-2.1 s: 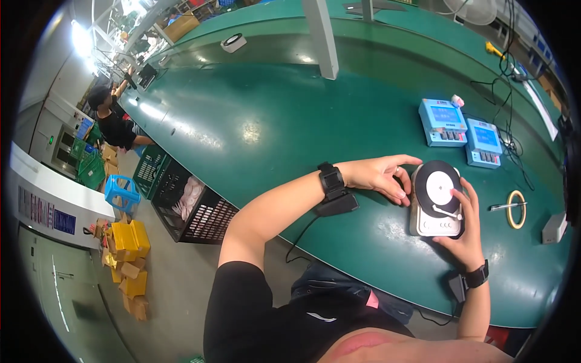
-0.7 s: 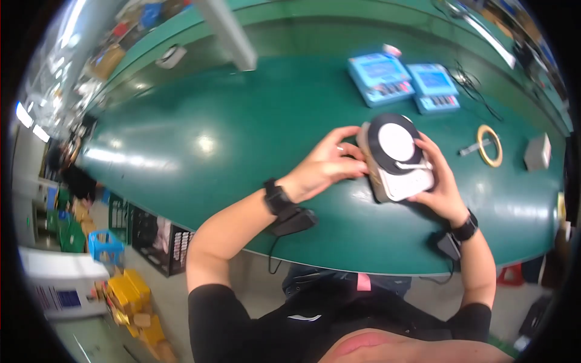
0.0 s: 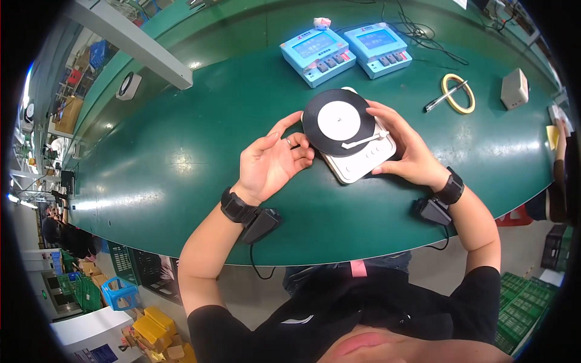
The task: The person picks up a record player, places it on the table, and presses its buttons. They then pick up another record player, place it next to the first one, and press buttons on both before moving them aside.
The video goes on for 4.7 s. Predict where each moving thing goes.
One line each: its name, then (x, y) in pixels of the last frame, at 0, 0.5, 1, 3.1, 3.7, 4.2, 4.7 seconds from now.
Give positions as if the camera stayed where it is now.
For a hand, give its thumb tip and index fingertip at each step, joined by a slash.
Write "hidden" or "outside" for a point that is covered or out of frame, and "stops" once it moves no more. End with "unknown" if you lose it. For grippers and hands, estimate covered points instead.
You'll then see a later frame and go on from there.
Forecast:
white record player with black disc: (350, 136) (349, 136) hidden hidden hidden (369, 116) (360, 119)
white record player with black disc: (128, 86) (128, 86) (128, 86) (128, 86) (128, 86) (128, 86) (220, 32)
left hand: (274, 133)/(304, 114) (267, 182)/(305, 110) (276, 181)/(307, 109) (268, 202)/(277, 163) (294, 166)/(289, 114) (253, 96)/(238, 39) (210, 41)/(234, 15)

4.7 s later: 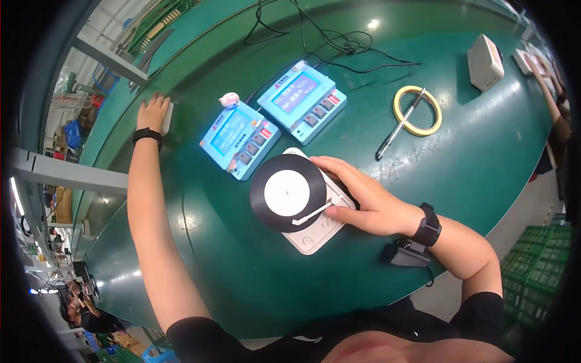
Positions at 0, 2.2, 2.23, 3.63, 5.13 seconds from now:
white record player with black disc: (300, 201) (285, 228) (285, 228) (427, 96) (498, 81)
white record player with black disc: (162, 117) (209, 319) (208, 319) (238, 298) (256, 275)
left hand: (156, 128)/(166, 95) (244, 259)/(196, 190) (244, 259)/(196, 190) (224, 255)/(201, 191) (214, 250)/(202, 193)
right hand: (333, 210)/(315, 158) (332, 232)/(315, 224) (332, 231)/(315, 224) (411, 99)/(415, 80) (489, 83)/(492, 88)

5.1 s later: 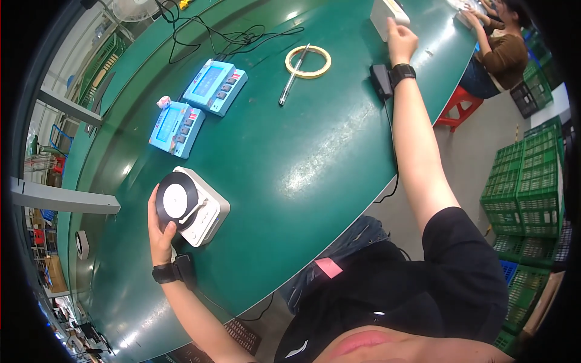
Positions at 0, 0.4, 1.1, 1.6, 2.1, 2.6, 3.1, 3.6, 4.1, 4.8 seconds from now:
white record player with black disc: (389, 15) (400, 19) (398, 36) (398, 36) hidden hidden hidden hidden hidden hidden
white record player with black disc: (192, 206) (191, 208) (234, 169) (228, 173) (228, 175) (227, 175) stops
left hand: (173, 223)/(158, 185) (177, 223)/(159, 187) (209, 187)/(196, 163) (196, 183)/(198, 165) (191, 190)/(196, 171) stops
right hand: (383, 22)/(390, 26) (375, 28)/(402, 23) (255, 133)/(233, 106) (261, 197)/(229, 167) (270, 190)/(239, 164) (264, 195)/(232, 154) (266, 195)/(235, 159) (268, 192)/(239, 164) (265, 187)/(241, 163) (255, 172)/(219, 138)

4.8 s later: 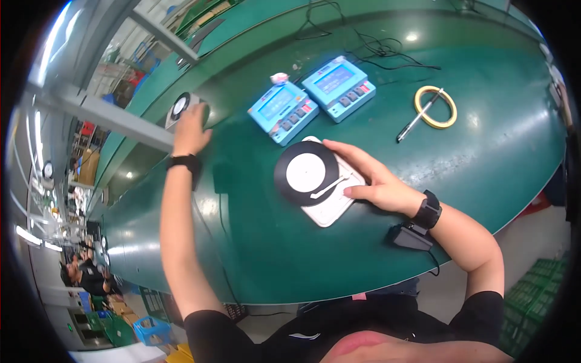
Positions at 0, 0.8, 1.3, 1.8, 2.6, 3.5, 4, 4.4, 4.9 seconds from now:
white record player with black disc: (319, 181) (318, 181) (324, 193) (316, 195) (293, 192) (292, 197) (300, 191) (299, 190) (260, 221)
white record player with black disc: (182, 109) (188, 98) (225, 187) (248, 183) (256, 189) (256, 183) (275, 184) (278, 181) (292, 171)
left hand: (205, 130)/(201, 104) (200, 109)/(189, 74) (236, 186)/(208, 163) (238, 222)/(222, 161) (240, 221)/(215, 162) (225, 218)/(212, 160) (230, 227)/(219, 161) (240, 203)/(231, 162) (238, 190)/(237, 161)
right hand: (347, 195)/(326, 145) (346, 191)/(326, 146) (345, 183)/(326, 140) (345, 186)/(326, 143) (346, 192)/(331, 142) (345, 209)/(322, 195) (347, 217)/(330, 211) (348, 213)/(333, 206) (356, 210)/(339, 204)

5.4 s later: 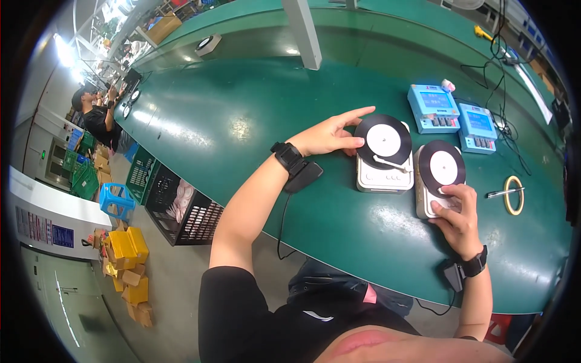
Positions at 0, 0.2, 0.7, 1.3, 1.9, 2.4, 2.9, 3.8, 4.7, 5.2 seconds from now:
white record player with black disc: (439, 179) (439, 180) (442, 179) (463, 182) (555, 227) hidden hidden hidden hidden hidden
white record player with black disc: (384, 153) (382, 153) (384, 153) (376, 155) (370, 151) (384, 157) (397, 162) (435, 177) stops
left hand: (364, 141)/(372, 110) (359, 154)/(369, 109) (356, 165)/(371, 113) (350, 164)/(364, 114) (349, 161)/(360, 108) unknown
right hand: (434, 220)/(434, 206) (432, 221)/(434, 207) (434, 222)/(435, 207) (439, 227)/(449, 205) (548, 220)/(554, 215) (538, 211)/(539, 212) (542, 189)/(549, 182) (431, 219)/(447, 162) stops

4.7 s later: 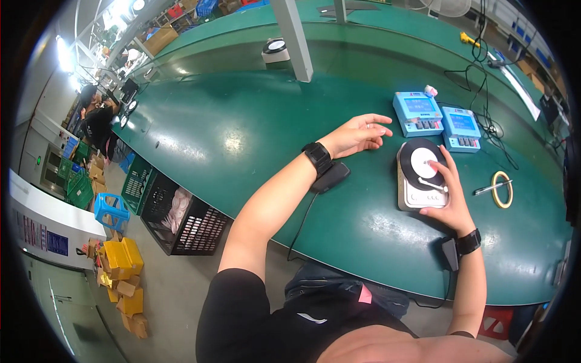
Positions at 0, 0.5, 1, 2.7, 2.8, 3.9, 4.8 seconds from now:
white record player with black disc: (276, 51) (276, 51) (276, 51) (276, 51) (276, 51) (365, 51) (363, 150)

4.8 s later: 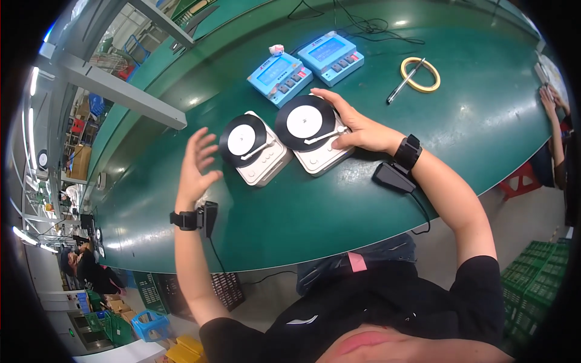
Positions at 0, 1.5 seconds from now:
left hand: (227, 173)/(209, 129) (258, 172)/(225, 133)
right hand: (335, 146)/(314, 90) (335, 169)/(322, 161)

